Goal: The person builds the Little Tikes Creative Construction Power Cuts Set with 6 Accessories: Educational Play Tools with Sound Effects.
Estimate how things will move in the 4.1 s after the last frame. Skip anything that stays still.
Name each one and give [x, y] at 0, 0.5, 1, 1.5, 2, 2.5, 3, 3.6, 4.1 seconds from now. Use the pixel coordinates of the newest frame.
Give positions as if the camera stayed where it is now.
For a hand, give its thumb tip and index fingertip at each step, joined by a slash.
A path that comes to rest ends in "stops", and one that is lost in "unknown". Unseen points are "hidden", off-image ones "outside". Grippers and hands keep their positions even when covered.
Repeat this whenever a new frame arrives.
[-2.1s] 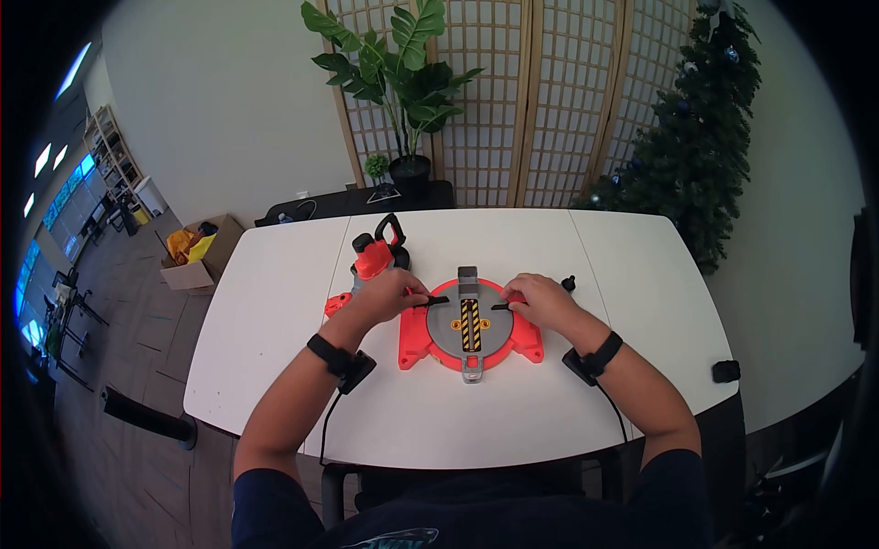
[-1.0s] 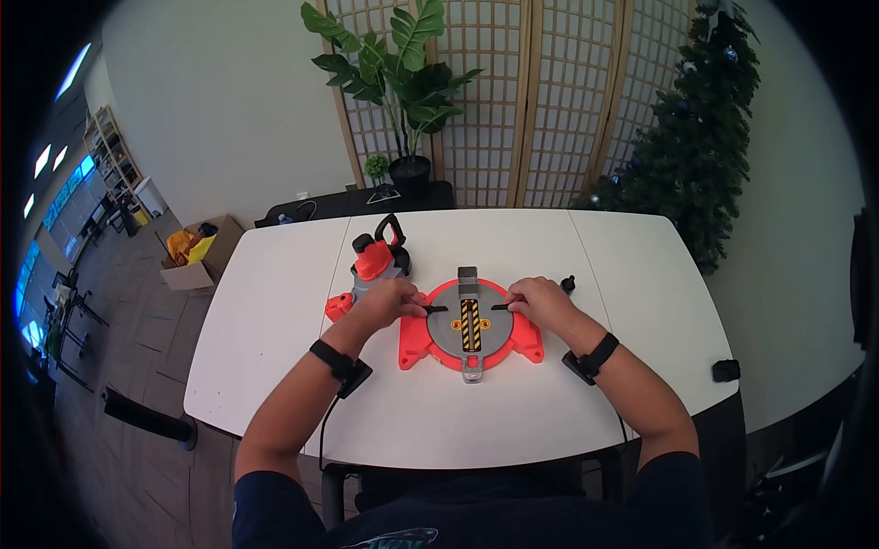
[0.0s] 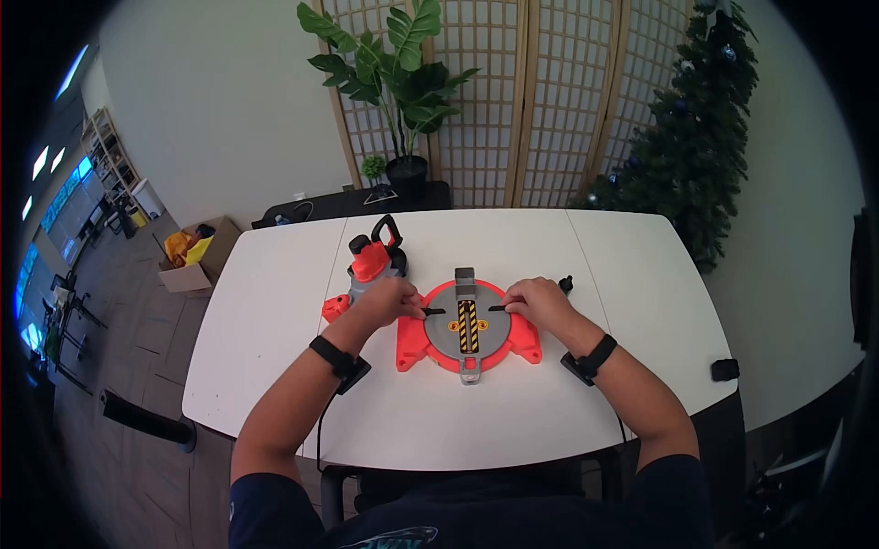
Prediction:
red and black toy saw head with handle: [371, 265] [371, 265] [371, 265] [371, 265] [371, 265] [371, 265] [373, 266] [398, 256] [441, 263]
left hand: [420, 313]/[413, 306] [421, 314]/[411, 307] [425, 320]/[418, 303] [418, 362]/[419, 290] [419, 362]/[420, 294] [379, 254]/[361, 230] [380, 255]/[356, 242] [398, 253]/[385, 229] [429, 288]/[442, 265]
right hand: [510, 305]/[507, 300] [509, 305]/[507, 300] [510, 306]/[507, 301] [517, 355]/[505, 289] [519, 356]/[505, 292] [510, 337]/[508, 282] [506, 331]/[503, 283] [501, 322]/[497, 274] [507, 266]/[491, 295]

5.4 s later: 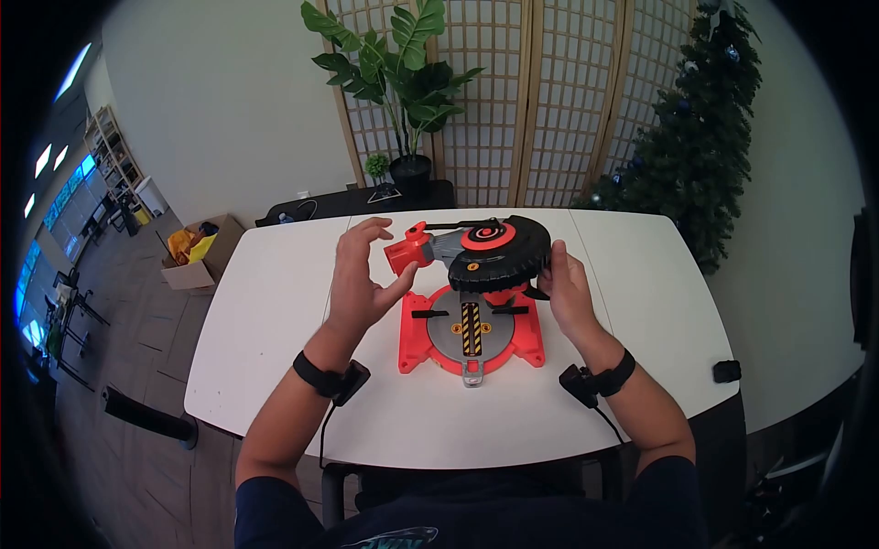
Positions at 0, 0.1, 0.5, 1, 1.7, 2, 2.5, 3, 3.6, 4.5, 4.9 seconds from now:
red and black toy saw head with handle: [483, 253] [483, 254] [481, 276] [476, 281] [473, 279] [479, 268] [478, 250] [474, 255] [474, 258] stops
left hand: [410, 263]/[393, 236] [417, 268]/[398, 235] [436, 306]/[427, 285] [437, 296]/[427, 285] [441, 292]/[431, 261] [450, 294]/[445, 262] [459, 279]/[453, 252] [462, 279]/[458, 258] [466, 289]/[469, 261] [460, 282]/[459, 245] [461, 290]/[466, 256]
right hand: [560, 233]/[546, 271] [560, 235]/[545, 267] [544, 249]/[547, 273] [525, 284]/[536, 290] [500, 282]/[528, 281] [501, 263]/[534, 260] [489, 234]/[518, 230] [475, 239]/[505, 235] [476, 243]/[507, 238] [479, 246]/[504, 237] [476, 246]/[504, 247]

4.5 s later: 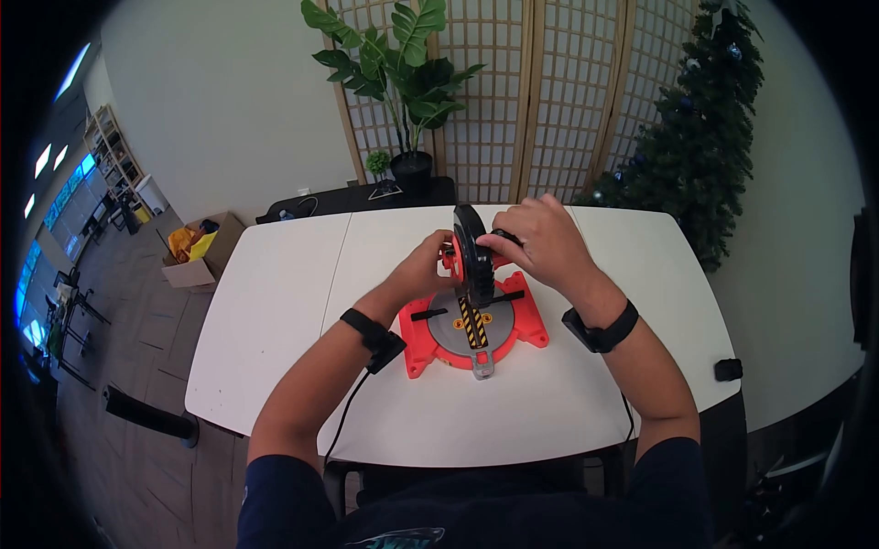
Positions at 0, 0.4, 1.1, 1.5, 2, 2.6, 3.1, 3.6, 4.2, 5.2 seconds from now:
red and black toy saw head with handle: [472, 254] [473, 259] [473, 269] [472, 270] [473, 271] [476, 284] [477, 298] [479, 304] [478, 284] [480, 274]
left hand: [462, 280]/[460, 242] [462, 287]/[467, 253] [458, 283]/[459, 258] [456, 281]/[458, 258] [455, 282]/[457, 259] [452, 310]/[431, 272] [440, 351]/[430, 296] [440, 354]/[430, 295] [429, 362]/[426, 298] [427, 353]/[429, 293]
right hand: [481, 243]/[507, 234] [478, 243]/[507, 244] [481, 249]/[507, 253] [481, 252]/[507, 255] [483, 255]/[510, 260] [487, 305]/[508, 287] [493, 341]/[516, 322] [495, 353]/[514, 329] [518, 303]/[522, 283] [527, 342]/[518, 285]

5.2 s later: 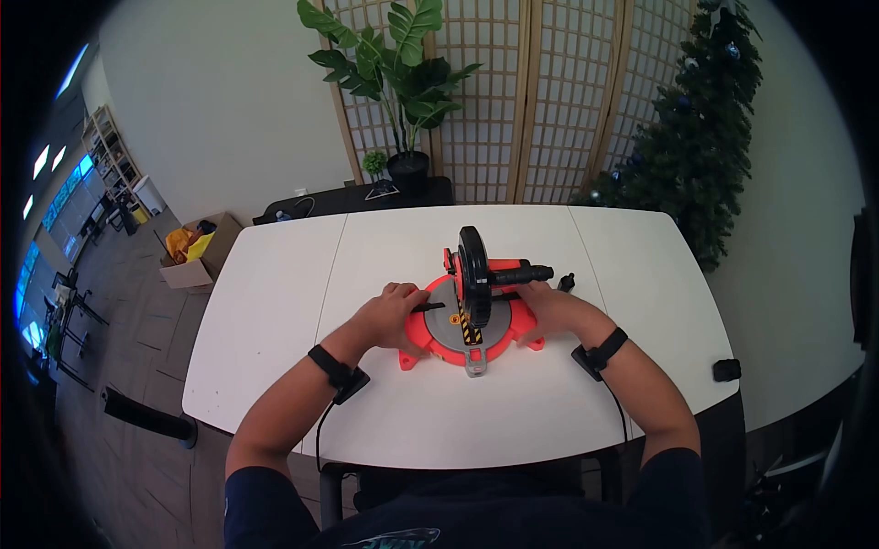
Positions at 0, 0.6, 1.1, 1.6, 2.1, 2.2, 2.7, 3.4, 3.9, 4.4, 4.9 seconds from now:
black screw knob: [566, 283] [566, 283] [566, 283] [563, 287] [533, 328] [522, 342] [484, 381] [479, 385] [483, 381] stops
left hand: [422, 354]/[424, 293] [422, 345]/[424, 286] [431, 345]/[428, 280] stops
right hand: [523, 343]/[514, 285] [521, 332]/[512, 277] [552, 293]/[555, 260] [561, 297]/[562, 281] [524, 336]/[526, 320] [514, 351]/[518, 334] [480, 381]/[484, 376] [474, 377]/[478, 382] stops

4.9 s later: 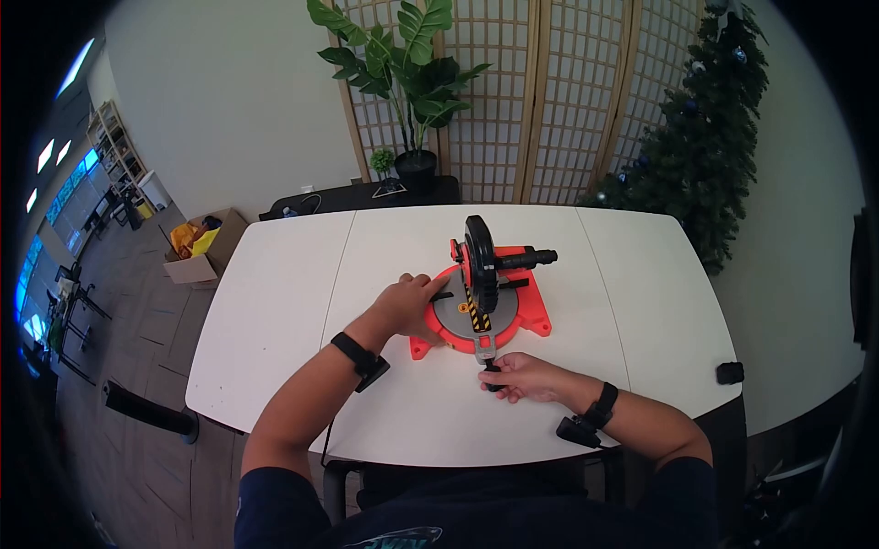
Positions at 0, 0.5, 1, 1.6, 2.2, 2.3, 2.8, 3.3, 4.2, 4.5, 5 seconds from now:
red and black toy saw head with handle: [482, 261] [482, 255] [481, 251] [478, 249] stops
right hand: [481, 372]/[484, 377] [482, 366]/[488, 367] [486, 364]/[487, 365] [485, 362]/[485, 360] [492, 351]/[488, 357] [490, 355]/[488, 358] [488, 357]/[489, 352] [489, 358]/[491, 352] [490, 356]/[486, 359] [490, 357]/[489, 354] [483, 363]/[486, 355]

